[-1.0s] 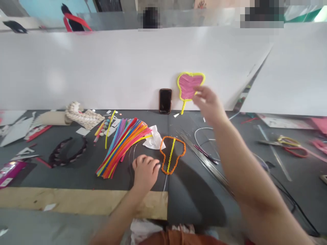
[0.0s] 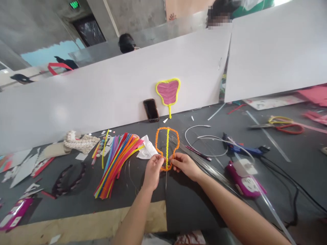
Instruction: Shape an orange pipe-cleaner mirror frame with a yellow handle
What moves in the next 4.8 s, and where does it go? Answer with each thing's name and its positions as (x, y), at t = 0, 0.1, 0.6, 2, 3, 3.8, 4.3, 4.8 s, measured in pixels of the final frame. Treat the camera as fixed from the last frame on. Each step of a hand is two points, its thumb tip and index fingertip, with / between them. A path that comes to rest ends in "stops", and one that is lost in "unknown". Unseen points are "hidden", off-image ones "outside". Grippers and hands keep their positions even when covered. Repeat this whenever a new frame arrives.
orange pipe-cleaner frame with yellow stem: (168, 148) (166, 150) (165, 152) (163, 154) (155, 159) (160, 161) (164, 162) (172, 161)
left hand: (163, 157)/(163, 159) (163, 158)/(164, 159) (161, 159)/(163, 159) (167, 166)/(164, 154) (164, 163)/(159, 160) (169, 167)/(163, 161) (170, 166)/(164, 159) (174, 179)/(173, 182)
right hand: (169, 160)/(169, 160) (170, 161)/(170, 162) (171, 162)/(169, 161) (170, 170)/(161, 163) (173, 167)/(164, 162) (175, 162)/(166, 162) (176, 163)/(169, 164) (181, 166)/(178, 167)

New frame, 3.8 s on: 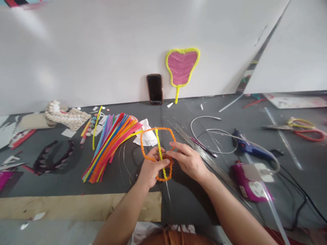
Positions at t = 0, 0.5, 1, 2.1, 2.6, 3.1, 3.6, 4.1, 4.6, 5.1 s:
orange pipe-cleaner frame with yellow stem: (159, 151) (164, 152) (173, 152) (174, 152) stops
left hand: (171, 160)/(164, 152) (172, 159)/(165, 149) (174, 172)/(172, 174) (176, 165)/(174, 171) (177, 165)/(175, 172) (167, 171)/(171, 171) (172, 185)/(178, 176) (173, 184)/(179, 173) (173, 184)/(179, 173) (175, 186)/(182, 172)
right hand: (177, 155)/(167, 154) (179, 156)/(171, 156) (183, 158)/(178, 159) (182, 158)/(179, 159) (181, 158)/(179, 159) (184, 157)/(180, 159) (184, 157)/(180, 158) (185, 158)/(181, 160) stops

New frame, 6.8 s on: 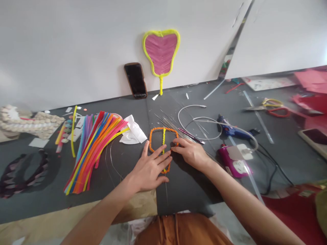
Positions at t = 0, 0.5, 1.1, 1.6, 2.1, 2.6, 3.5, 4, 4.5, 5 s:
orange pipe-cleaner frame with yellow stem: (164, 148) (163, 150) (167, 153) (167, 153) (168, 153) (170, 155) (170, 157) stops
left hand: (171, 179)/(174, 158) (169, 180)/(171, 153) (159, 153)/(164, 143) (168, 153)/(171, 145) (178, 145)/(183, 149) (178, 148)/(182, 150) (178, 149)/(181, 151) (178, 150)/(180, 151) (179, 149)/(179, 151) (178, 171)/(179, 164)
right hand: (179, 149)/(172, 150) (187, 144)/(179, 139) (190, 148)/(178, 140) (183, 162)/(171, 157) (183, 164)/(172, 158) (178, 164)/(174, 161) (184, 159)/(183, 163) stops

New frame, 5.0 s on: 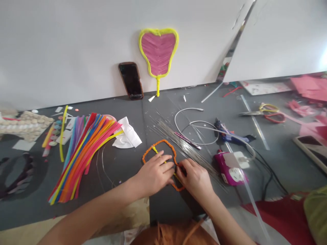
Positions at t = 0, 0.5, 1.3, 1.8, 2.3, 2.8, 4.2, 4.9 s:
orange pipe-cleaner frame with yellow stem: (163, 163) (163, 163) (167, 162) (163, 167) (160, 170) (157, 160) (150, 136) (141, 147)
left hand: (173, 179)/(174, 171) (173, 169)/(177, 164) (176, 154)/(177, 156) (145, 172)/(154, 167) (139, 202)/(143, 197) (156, 198)/(158, 186) (152, 164)/(151, 161) (148, 161)/(147, 161)
right hand: (180, 165)/(181, 170) (181, 166)/(181, 171) (183, 165)/(182, 169) (185, 191)/(182, 191) (175, 204)/(180, 208) (169, 194)/(170, 200) (158, 152)/(159, 151) (152, 160)/(153, 158)

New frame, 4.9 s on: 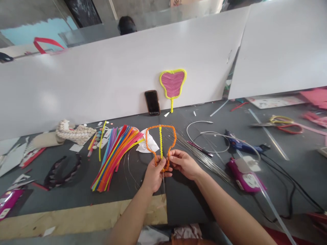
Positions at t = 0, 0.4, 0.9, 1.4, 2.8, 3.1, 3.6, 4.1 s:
orange pipe-cleaner frame with yellow stem: (161, 146) (162, 147) (161, 148) (162, 148) (163, 168) stops
right hand: (170, 156)/(170, 156) (171, 154)/(168, 154) (176, 146)/(174, 146) (176, 145)/(174, 149) (178, 169)/(178, 169) (178, 167)/(178, 169) stops

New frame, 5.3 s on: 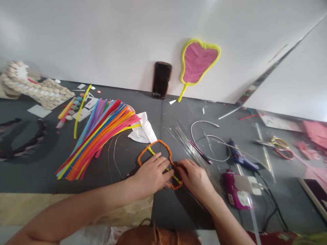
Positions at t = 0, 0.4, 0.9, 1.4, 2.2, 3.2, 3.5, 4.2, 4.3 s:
orange pipe-cleaner frame with yellow stem: (160, 163) (160, 163) (159, 163) (160, 164) (163, 164) (167, 159) stops
pink and yellow pipe-cleaner mirror: (198, 63) (198, 63) (198, 63) (198, 63) (198, 63) (198, 63) (214, 52) hidden hidden
left hand: (169, 185)/(172, 173) (167, 187)/(173, 173) (169, 189)/(172, 174) (168, 189)/(170, 175) (164, 185)/(171, 168) (149, 152)/(155, 143) (146, 150)/(154, 143) (146, 152)/(155, 146) (148, 153)/(151, 144)
right hand: (180, 166)/(177, 167) (176, 167)/(175, 166) (177, 165)/(175, 167) (176, 165)/(175, 167) (176, 158)/(170, 156) (191, 93)/(189, 94) unknown

